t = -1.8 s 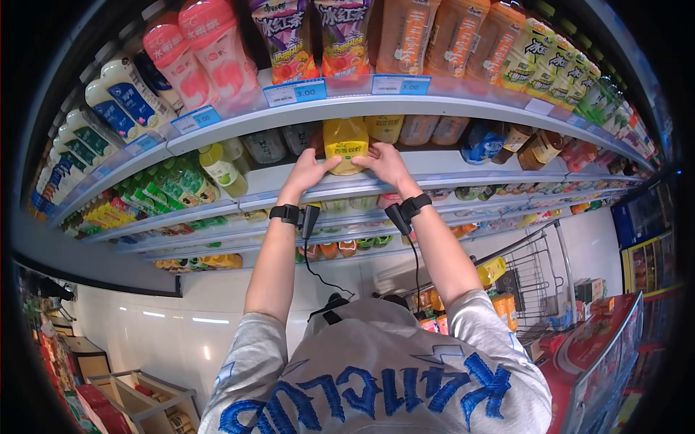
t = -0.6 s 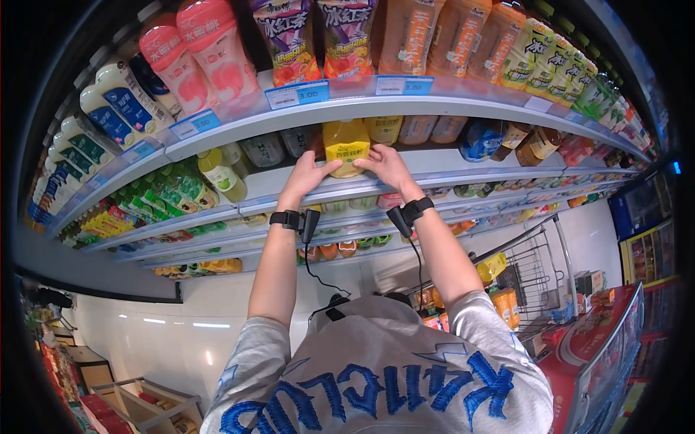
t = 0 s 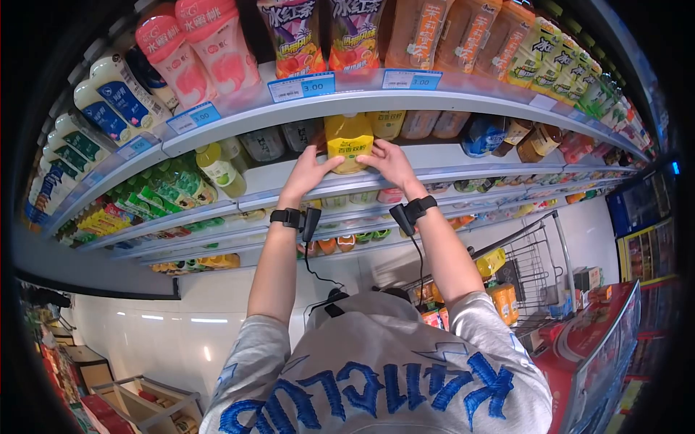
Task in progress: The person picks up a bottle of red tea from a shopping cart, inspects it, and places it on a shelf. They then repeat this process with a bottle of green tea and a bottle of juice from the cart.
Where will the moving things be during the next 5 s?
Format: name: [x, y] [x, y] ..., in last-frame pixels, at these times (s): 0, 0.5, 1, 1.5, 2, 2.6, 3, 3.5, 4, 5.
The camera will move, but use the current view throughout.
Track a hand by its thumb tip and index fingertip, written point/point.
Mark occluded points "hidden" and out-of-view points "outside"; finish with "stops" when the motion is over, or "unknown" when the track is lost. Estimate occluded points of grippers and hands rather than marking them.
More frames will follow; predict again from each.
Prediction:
yellow juice bottle: [490, 263] [490, 263] [490, 263] [490, 263] [493, 261] [483, 263] [468, 280] [443, 269] [387, 258] [381, 247]
left hand: [341, 159]/[327, 145] [331, 186]/[324, 168] [383, 254]/[383, 247] [454, 277]/[451, 272] [491, 269]/[483, 272] [490, 265]/[484, 270] [474, 280]/[469, 279] [444, 274]/[437, 263] [379, 255]/[384, 250] [379, 253]/[372, 238]
right hand: [359, 159]/[361, 145] [385, 195]/[401, 172] [417, 279]/[418, 277] [460, 290]/[456, 290] [501, 273]/[494, 275] [495, 269]/[486, 272] [479, 288]/[471, 286] [460, 271]/[456, 264] [402, 259]/[398, 247] [400, 255]/[390, 238]

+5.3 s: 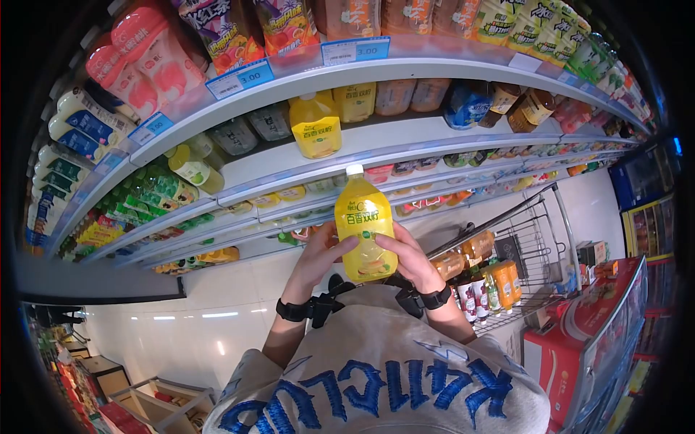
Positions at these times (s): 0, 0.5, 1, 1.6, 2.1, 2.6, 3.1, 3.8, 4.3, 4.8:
yellow juice bottle: [364, 228] [360, 220] [383, 223] [393, 219] [376, 208] [387, 214] [392, 203] [382, 212] [394, 209] [378, 210]
left hand: [354, 238]/[350, 224] [351, 229]/[349, 213] [378, 238]/[368, 208] [379, 230]/[372, 208] [353, 212]/[361, 201] [370, 227]/[362, 199] [358, 202]/[359, 188] [335, 211]/[369, 204] [342, 204]/[349, 193] [344, 211]/[357, 204]
right hand: [378, 238]/[368, 220] [379, 241]/[377, 209] [387, 243]/[374, 216] [391, 236]/[378, 216] [409, 228]/[400, 202] [396, 229]/[384, 205] [401, 228]/[396, 194] [391, 230]/[374, 213] [398, 233]/[385, 210] [402, 229]/[391, 198]

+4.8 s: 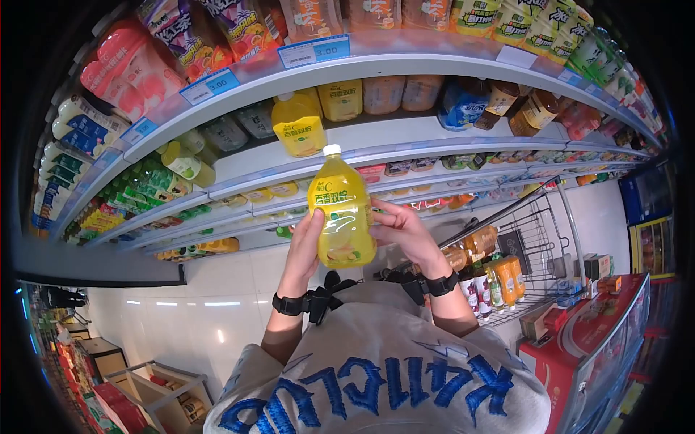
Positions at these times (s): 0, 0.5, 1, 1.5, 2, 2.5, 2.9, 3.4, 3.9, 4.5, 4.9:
yellow juice bottle: [341, 212] [346, 211] [353, 228] [353, 221] [354, 231] [359, 224] [374, 225] [372, 192] [355, 134] [350, 116] [344, 118]
left hand: [316, 210]/[333, 204] [328, 215]/[338, 203] [342, 269]/[330, 203] [345, 243]/[335, 202] [318, 212]/[340, 209] [319, 211]/[340, 212] [330, 212]/[342, 205] [370, 225]/[350, 172] [349, 153]/[329, 114] [348, 154]/[333, 131] [347, 153]/[329, 133]
right hand: [373, 231]/[367, 199] [371, 237]/[366, 199] [381, 261]/[372, 202] [380, 244]/[377, 197] [384, 224]/[378, 193] [391, 202]/[370, 214] [399, 207]/[382, 196] [387, 214]/[386, 158] [363, 148]/[368, 109] [356, 130]/[360, 112] [354, 130]/[355, 117]

